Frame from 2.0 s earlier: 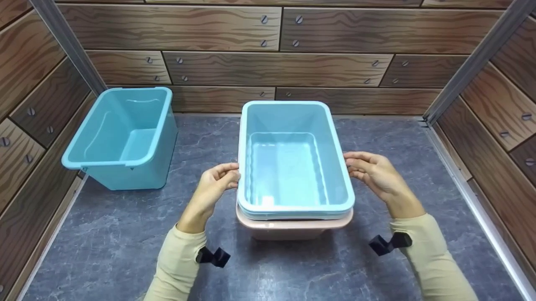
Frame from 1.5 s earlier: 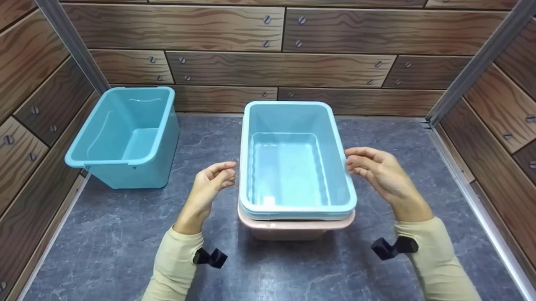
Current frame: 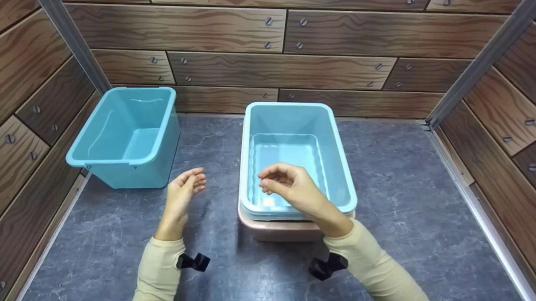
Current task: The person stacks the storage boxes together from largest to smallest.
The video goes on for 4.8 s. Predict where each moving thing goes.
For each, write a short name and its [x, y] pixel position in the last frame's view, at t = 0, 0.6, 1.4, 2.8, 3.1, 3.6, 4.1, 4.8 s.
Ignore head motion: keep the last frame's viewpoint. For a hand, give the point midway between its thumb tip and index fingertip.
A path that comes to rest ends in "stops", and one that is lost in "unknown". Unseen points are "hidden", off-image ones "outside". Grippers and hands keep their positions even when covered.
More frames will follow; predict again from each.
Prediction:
left hand: [210, 176] [194, 181] [179, 184] [119, 174] [114, 171] [119, 168] [121, 168] [114, 171]
right hand: [268, 183] [240, 190] [200, 211] [209, 219] [210, 219] [212, 219] stops

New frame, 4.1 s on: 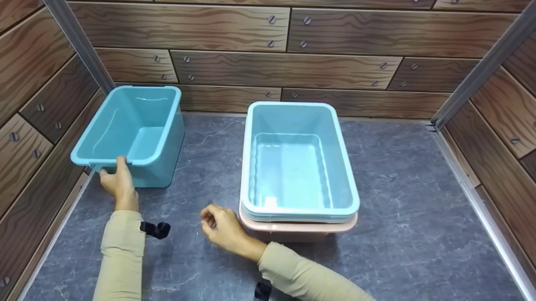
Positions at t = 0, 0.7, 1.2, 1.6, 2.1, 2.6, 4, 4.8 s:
deep teal plastic storage box: [132, 135] [137, 136] [137, 136] [138, 137] [144, 140] [150, 142] [154, 143] [164, 147]
left hand: [124, 166] [116, 170] [111, 166] [113, 167] [121, 169] [123, 171] [127, 174] [138, 178]

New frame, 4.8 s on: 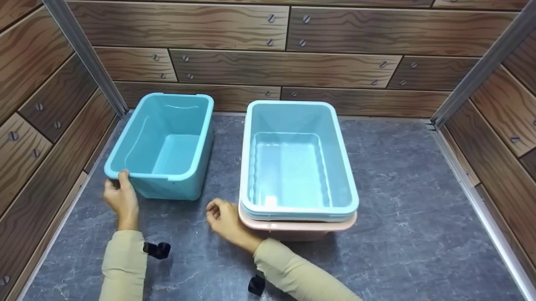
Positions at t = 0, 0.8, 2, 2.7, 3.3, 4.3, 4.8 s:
deep teal plastic storage box: [163, 145] [163, 145] [165, 146] [173, 148] [174, 148] [179, 151] [184, 153]
left hand: [137, 177] [134, 177] [136, 179] [142, 180] [137, 175] [141, 186] [147, 189]
right hand: [219, 215] [214, 203] [206, 188] [212, 189] [218, 181] [225, 183] [230, 186]

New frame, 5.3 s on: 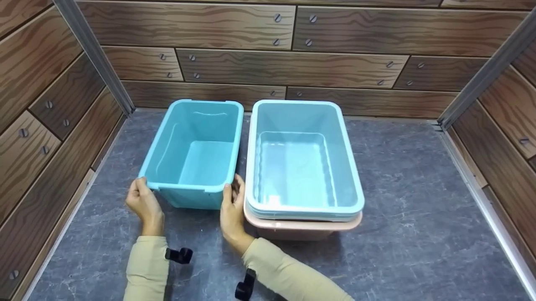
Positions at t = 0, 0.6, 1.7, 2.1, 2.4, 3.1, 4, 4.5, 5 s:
deep teal plastic storage box: [193, 153] [195, 153] [194, 153] [192, 153] [190, 152] [187, 149] [185, 148] [183, 147] [181, 145]
left hand: [157, 186] [154, 175] [155, 175] [153, 173] [151, 172] [145, 169] [141, 170] stops
right hand: [241, 183] [243, 178] [242, 177] [240, 176] [239, 175] [237, 173] [235, 170] stops

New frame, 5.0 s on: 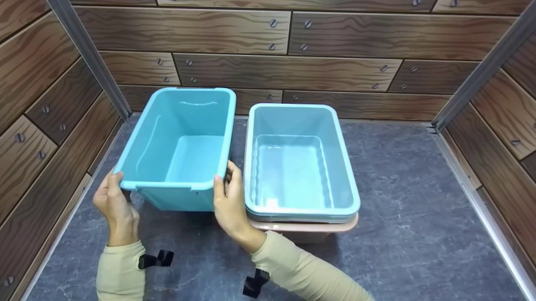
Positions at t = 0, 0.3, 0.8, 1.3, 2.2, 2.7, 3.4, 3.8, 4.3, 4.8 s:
left hand: [135, 173] [133, 173] [132, 173] [133, 168] [130, 167] [132, 164] [131, 163] stops
right hand: [231, 170] [232, 169] [233, 162] [237, 154] [235, 154] [239, 151] [247, 141] stops

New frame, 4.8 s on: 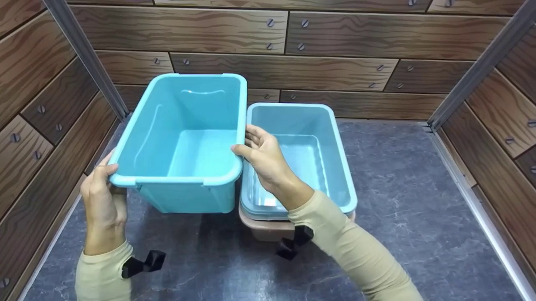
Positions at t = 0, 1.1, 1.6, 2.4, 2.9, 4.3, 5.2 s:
deep teal plastic storage box: [182, 142] [180, 136] [179, 132] [179, 127] [179, 125] [185, 117] [199, 115]
left hand: [131, 159] [124, 154] [121, 151] [118, 145] [116, 141] [117, 132] [130, 128]
right hand: [247, 141] [249, 134] [249, 130] unknown

